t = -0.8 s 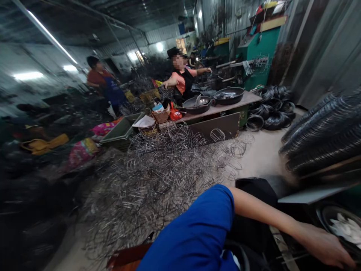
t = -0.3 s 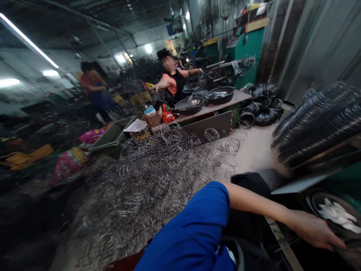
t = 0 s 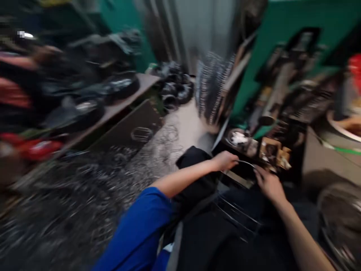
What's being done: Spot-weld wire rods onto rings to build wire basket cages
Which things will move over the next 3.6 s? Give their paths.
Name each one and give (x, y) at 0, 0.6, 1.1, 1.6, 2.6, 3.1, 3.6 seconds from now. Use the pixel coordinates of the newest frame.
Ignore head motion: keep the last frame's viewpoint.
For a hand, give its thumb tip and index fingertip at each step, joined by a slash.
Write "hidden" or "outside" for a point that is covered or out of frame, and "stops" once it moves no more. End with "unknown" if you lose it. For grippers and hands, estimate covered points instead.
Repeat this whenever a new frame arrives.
wire basket cage: (237, 202) (239, 205) (239, 202) (238, 202) (245, 182) stops
left hand: (238, 164)/(240, 166) (241, 162)/(240, 165) (240, 163)/(239, 164) (238, 162)/(235, 163) (241, 138)/(240, 140) stops
right hand: (258, 175)/(253, 169) (259, 171)/(255, 167) (257, 170)/(254, 166) (255, 169)/(250, 164) (263, 144)/(257, 141) (263, 143)/(256, 140) (270, 145)/(264, 151)

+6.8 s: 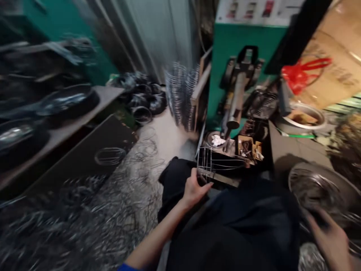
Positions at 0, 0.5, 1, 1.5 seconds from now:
wire basket cage: (215, 165) (218, 161) (215, 155) (212, 148)
left hand: (212, 183)/(201, 178) (213, 181)/(202, 178) (212, 174)/(201, 171) (210, 168)/(200, 165)

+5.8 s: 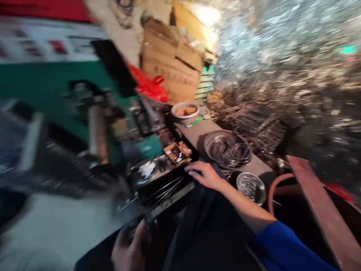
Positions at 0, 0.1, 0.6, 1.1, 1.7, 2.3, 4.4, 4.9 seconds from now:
wire basket cage: (151, 205) (144, 201) (126, 208) (118, 204) (103, 202) (106, 200) hidden hidden
left hand: (145, 216)/(141, 220) (139, 221)/(134, 225) (119, 222)/(118, 230) (111, 216)/(112, 224) (93, 217)/(95, 222) (91, 212)/(95, 217) unknown
right hand: (190, 174)/(184, 171) (181, 175)/(175, 173) (150, 190)/(145, 192) (142, 186)/(138, 188) (127, 184)/(123, 187) (127, 179)/(132, 179) (182, 170)/(183, 168) unknown

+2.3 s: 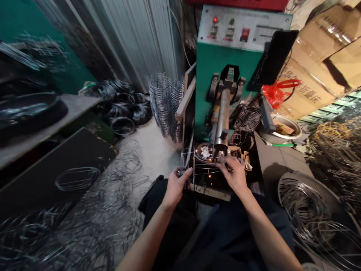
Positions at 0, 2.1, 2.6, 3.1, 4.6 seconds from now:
partly built wire basket cage: (336, 242) (336, 242) (336, 242) outside (211, 206)
right hand: (218, 163)/(219, 164) (253, 191)/(251, 188) unknown

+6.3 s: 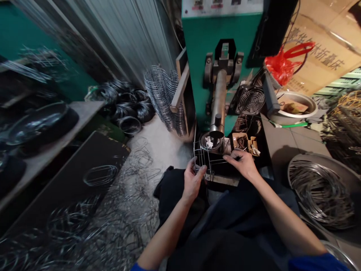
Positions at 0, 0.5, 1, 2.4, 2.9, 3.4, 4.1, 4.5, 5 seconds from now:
partly built wire basket cage: (209, 160) (210, 154) (209, 147) hidden (215, 154) (204, 159) (215, 168) (211, 162) (211, 159)
U-shaped wire rod: (220, 160) (221, 155) (222, 149) hidden hidden hidden hidden hidden hidden
U-shaped wire rod: hidden hidden hidden hidden (317, 190) (289, 182) (233, 168) (226, 162) (225, 160)
left hand: (206, 165)/(198, 157) (208, 157)/(201, 150) (210, 152)/(203, 145) unknown
right hand: (225, 157)/(235, 163) (226, 149)/(237, 156) (228, 145)/(239, 151) (297, 170)/(299, 170) (315, 201)/(312, 196) unknown

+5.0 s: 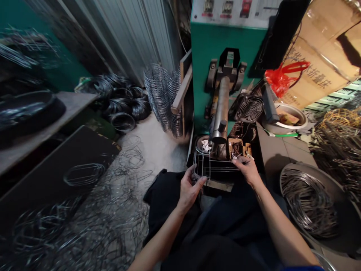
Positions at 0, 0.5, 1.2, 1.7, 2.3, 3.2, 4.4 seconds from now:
partly built wire basket cage: (210, 165) (212, 162) (213, 162) (213, 165) (209, 208) (210, 165) (214, 161)
left hand: (206, 177)/(197, 165) (207, 172)/(198, 160) (208, 167)/(200, 156) (207, 179)/(198, 164) (194, 217)/(191, 200) (202, 171)/(195, 159) (208, 163)/(202, 153)
right hand: (233, 160)/(243, 168) (234, 155)/(244, 164) (235, 152)/(246, 160) (241, 161)/(248, 169) (235, 203)/(232, 196) (231, 159)/(240, 167) (234, 151)/(245, 158)

